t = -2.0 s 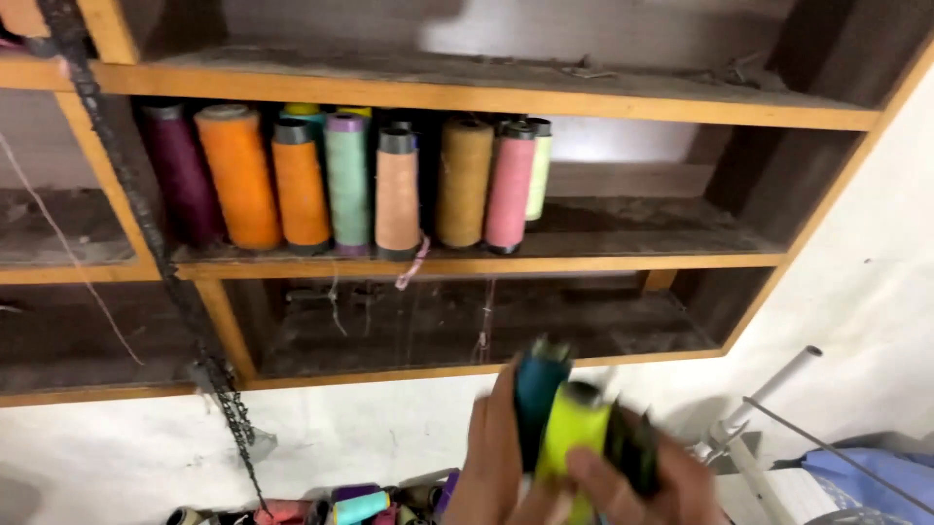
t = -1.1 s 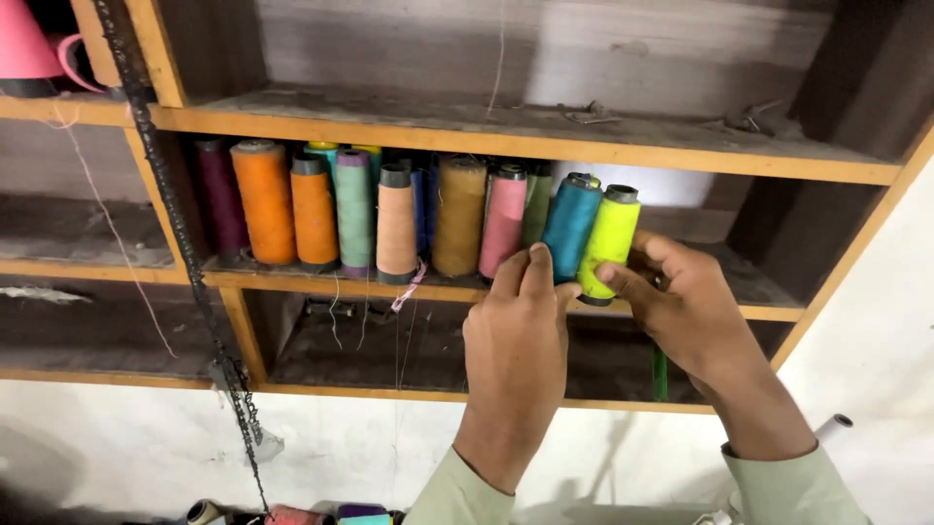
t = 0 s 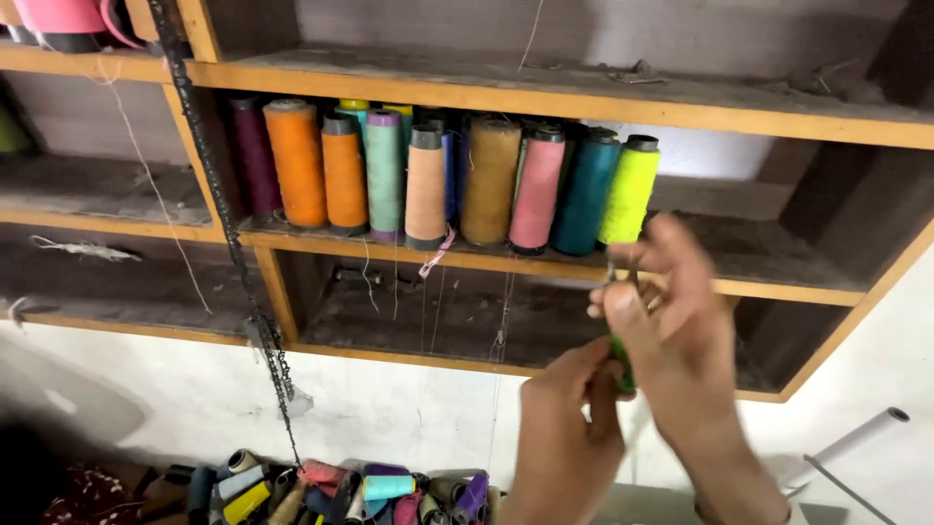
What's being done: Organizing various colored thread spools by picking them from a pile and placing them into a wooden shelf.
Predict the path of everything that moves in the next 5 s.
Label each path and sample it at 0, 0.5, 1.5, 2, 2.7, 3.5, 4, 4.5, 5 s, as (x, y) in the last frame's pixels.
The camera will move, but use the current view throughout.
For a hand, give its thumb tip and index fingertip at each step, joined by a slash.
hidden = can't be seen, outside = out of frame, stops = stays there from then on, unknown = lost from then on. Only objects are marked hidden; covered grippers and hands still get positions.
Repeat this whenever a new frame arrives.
green thread snips: (620, 328) (575, 308) (516, 279) (565, 305) (545, 305) (443, 276) (436, 275) (421, 271) (408, 277)
left hand: (602, 372)/(635, 362) (530, 320)/(526, 330) (498, 330)/(507, 363) (478, 361)/(489, 376) (453, 367)/(464, 383) (448, 340)/(460, 339) (450, 356)/(465, 343) (392, 288)/(399, 286) (384, 308)/(398, 318)
right hand: (620, 286)/(626, 251) (600, 331)/(589, 303) (510, 282)/(556, 301) (552, 304)/(596, 324) (531, 306)/(576, 324) (443, 281)/(489, 295) (428, 280)/(481, 300) (420, 274)/(463, 290) (393, 275)/(436, 293)

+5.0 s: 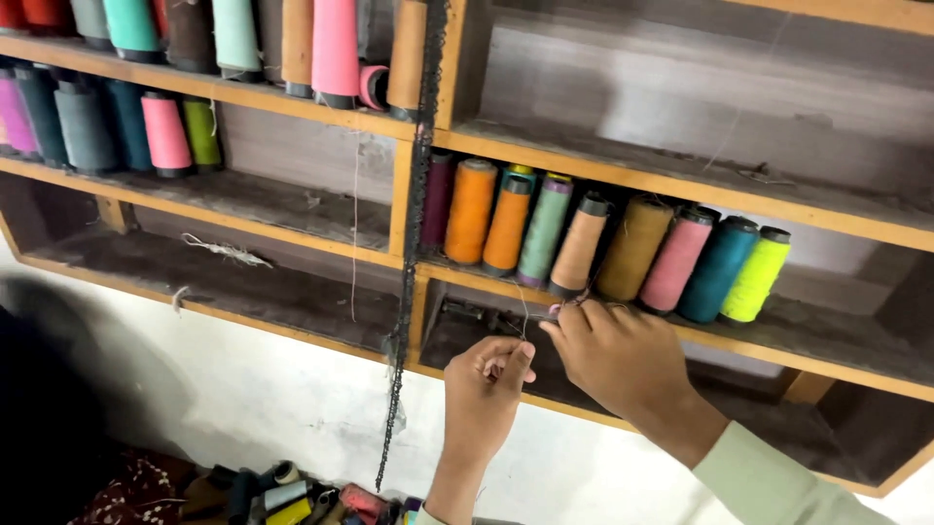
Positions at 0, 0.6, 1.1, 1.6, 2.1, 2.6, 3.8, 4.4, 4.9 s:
green thread snips: (558, 320) (540, 324) (546, 315) (580, 322) (614, 329) (586, 322) (585, 498) outside outside
left hand: (530, 344)/(535, 355) (520, 381)/(524, 395) (521, 322)/(524, 323) (516, 360)/(502, 402) (561, 363)/(568, 372) (575, 333)/(582, 344) outside unknown
right hand: (544, 316)/(581, 338) (534, 324)/(576, 342) (546, 317)/(579, 330) (513, 320)/(558, 340) (609, 332)/(647, 352) (589, 330)/(617, 345) (561, 494)/(592, 513) unknown

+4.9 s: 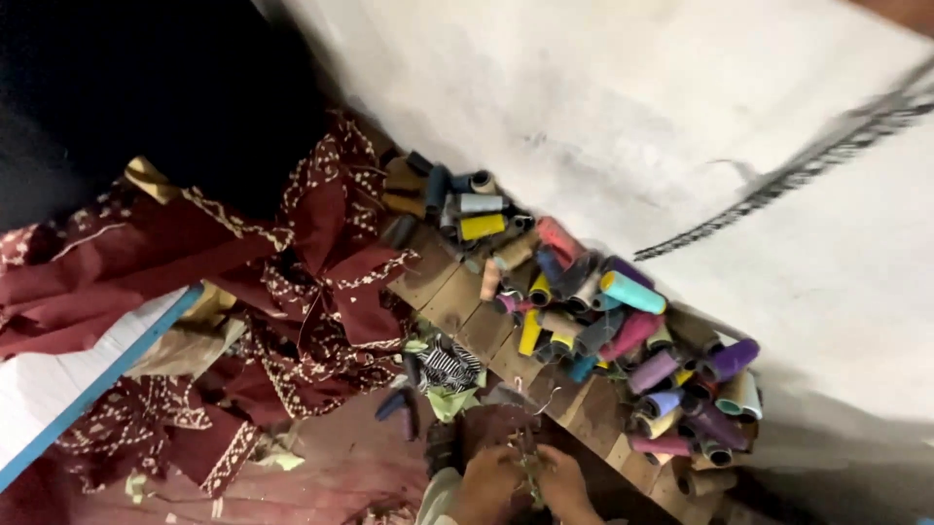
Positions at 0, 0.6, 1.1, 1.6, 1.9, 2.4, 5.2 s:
green thread snips: (527, 464) (483, 314) (483, 314) (483, 314) (483, 314) (483, 314) hidden
dark grey thread spool: (398, 230) (398, 230) (420, 247) (438, 260) (450, 309) (420, 317) hidden
yellow thread spool: (482, 226) (482, 226) (483, 228) (509, 257) (478, 297) (439, 320) hidden
left hand: (521, 468)/(525, 468) (417, 256)/(425, 254) (423, 255)/(405, 248) (445, 264)/(433, 254) (466, 317)/(457, 299) (452, 315)/(441, 313) unknown
right hand: (524, 459)/(521, 456) (498, 309)/(495, 304) (476, 215)/(478, 242) (492, 264)/(514, 247) (472, 307)/(480, 277) (444, 321)/(458, 291) unknown

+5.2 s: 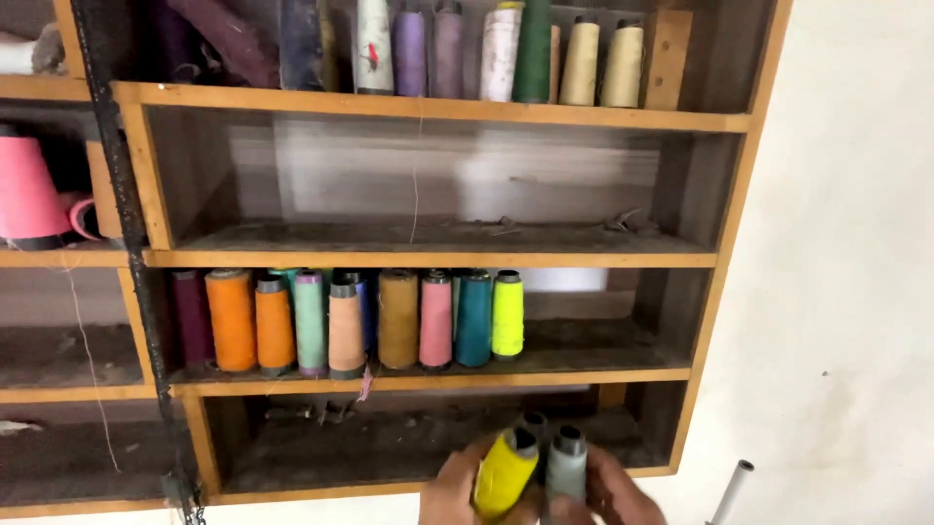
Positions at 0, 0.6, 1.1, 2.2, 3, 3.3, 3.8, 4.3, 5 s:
dark grey thread spool: (534, 437) (499, 374) (499, 369) (508, 351) (545, 311) (533, 305) (515, 297) (515, 303) hidden
yellow thread spool: (504, 472) (467, 369) (467, 365) (479, 361) (472, 354) (460, 366) (488, 381) (548, 320) (515, 301)
pale blue-grey thread spool: (566, 470) (522, 320) (501, 289) (490, 285) (493, 302) stops
left hand: (534, 488)/(514, 435) (499, 378)/(482, 368) (507, 370)/(477, 354) (521, 365)/(490, 353) (520, 347)/(483, 380) (476, 388)/(472, 375) (515, 392)/(490, 371) (550, 391)/(512, 338) (514, 391)/(508, 357)
right hand: (553, 489)/(561, 443) (505, 335)/(515, 306) (495, 318)/(503, 299) (519, 334)/(496, 310) (530, 355)/(539, 310) (522, 344)/(536, 314) (522, 327)/(536, 305) (548, 336)/(546, 326) (506, 339)/(518, 330)

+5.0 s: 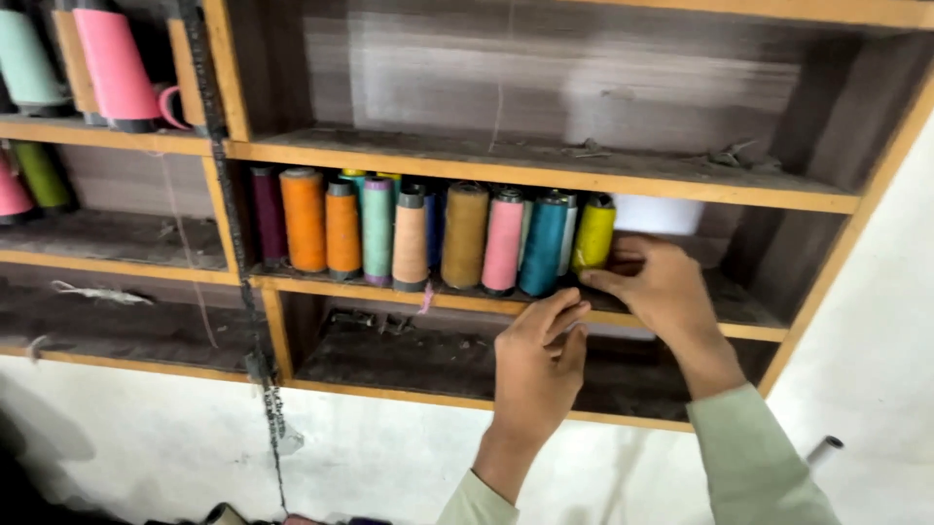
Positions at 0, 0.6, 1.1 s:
left hand: (580, 329)/(578, 294) outside outside
right hand: (578, 276)/(591, 268) outside outside

